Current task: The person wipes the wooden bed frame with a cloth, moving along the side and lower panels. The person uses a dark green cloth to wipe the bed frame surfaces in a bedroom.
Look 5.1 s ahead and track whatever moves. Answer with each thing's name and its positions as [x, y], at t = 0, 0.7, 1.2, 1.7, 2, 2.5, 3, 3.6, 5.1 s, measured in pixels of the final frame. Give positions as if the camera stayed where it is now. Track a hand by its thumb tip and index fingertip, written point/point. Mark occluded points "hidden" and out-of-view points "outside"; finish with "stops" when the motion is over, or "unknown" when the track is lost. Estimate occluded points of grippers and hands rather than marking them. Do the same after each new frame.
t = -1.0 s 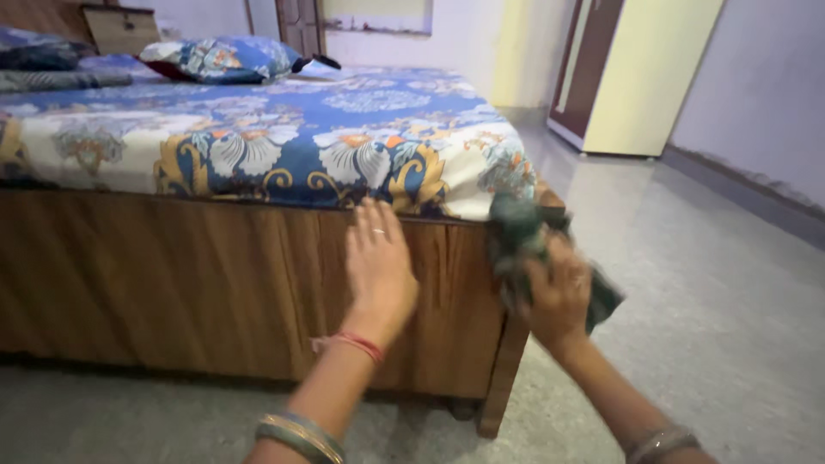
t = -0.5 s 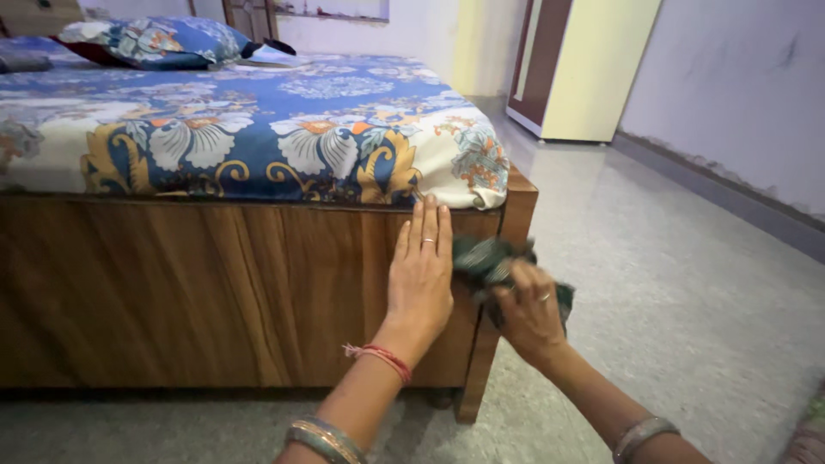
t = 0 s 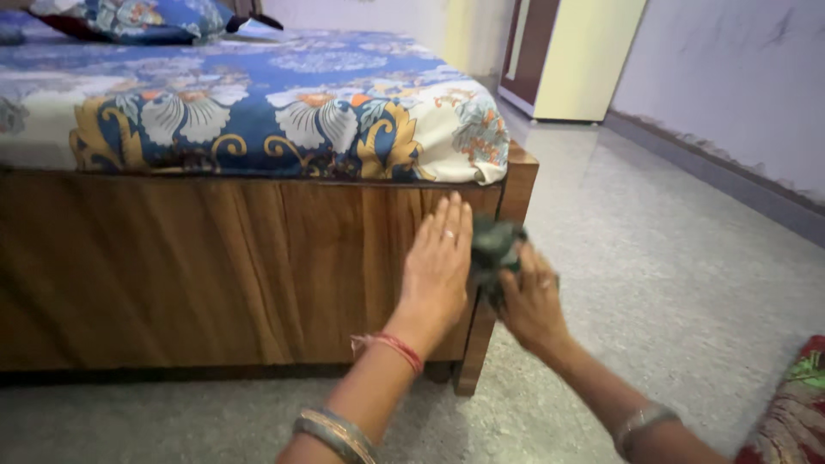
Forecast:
dark green cloth: [498, 254] [524, 256] [515, 278] [520, 307] [511, 387] [507, 413] [498, 429] [504, 397] [438, 268]
left hand: [454, 272]/[464, 203] [473, 346]/[488, 288] [468, 348]/[482, 295] [466, 372]/[481, 323] [474, 386]/[482, 343] [458, 413]/[466, 371] [457, 435]/[464, 391] [448, 440]/[459, 394] [430, 300]/[435, 256]
right hand: [494, 284]/[501, 257] [535, 280]/[537, 256] [521, 299]/[525, 283] [527, 335]/[525, 320] [514, 388]/[514, 376] [518, 417]/[515, 404] [510, 428]/[511, 417] [512, 408]/[516, 398] [429, 287]/[446, 255]

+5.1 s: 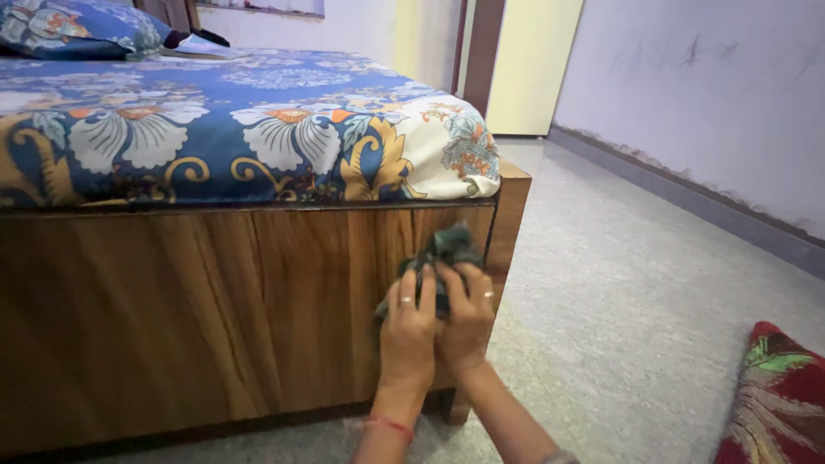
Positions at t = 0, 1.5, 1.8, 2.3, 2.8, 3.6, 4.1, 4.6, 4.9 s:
dark green cloth: [433, 268] [456, 256] [450, 268] [449, 293] [441, 318] [475, 256] [473, 276] [460, 335] [451, 362]
left hand: [427, 299]/[430, 258] [448, 283]/[460, 234] [441, 281]/[453, 237] [436, 298]/[449, 263] [438, 325]/[456, 289] [449, 287]/[459, 254] [450, 304]/[458, 277] [439, 347]/[449, 324] [435, 368]/[442, 348]
right hand: [427, 286]/[440, 256] [468, 272]/[475, 243] [465, 273]/[471, 241] [453, 319]/[463, 272] [466, 331]/[458, 292] [483, 284]/[480, 254] [479, 299]/[480, 280] [469, 337]/[468, 321] [463, 360]/[462, 344]

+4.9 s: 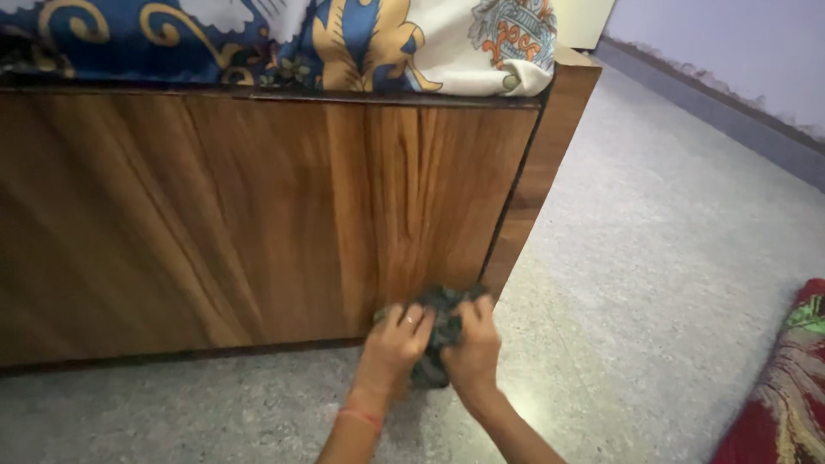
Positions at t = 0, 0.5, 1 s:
dark green cloth: [438, 327] [441, 257] [428, 194]
left hand: [418, 331]/[429, 309] [405, 274]/[417, 243] [378, 222]/[388, 181]
right hand: [452, 328]/[454, 309] [452, 281]/[449, 254] [442, 250]/[436, 191]

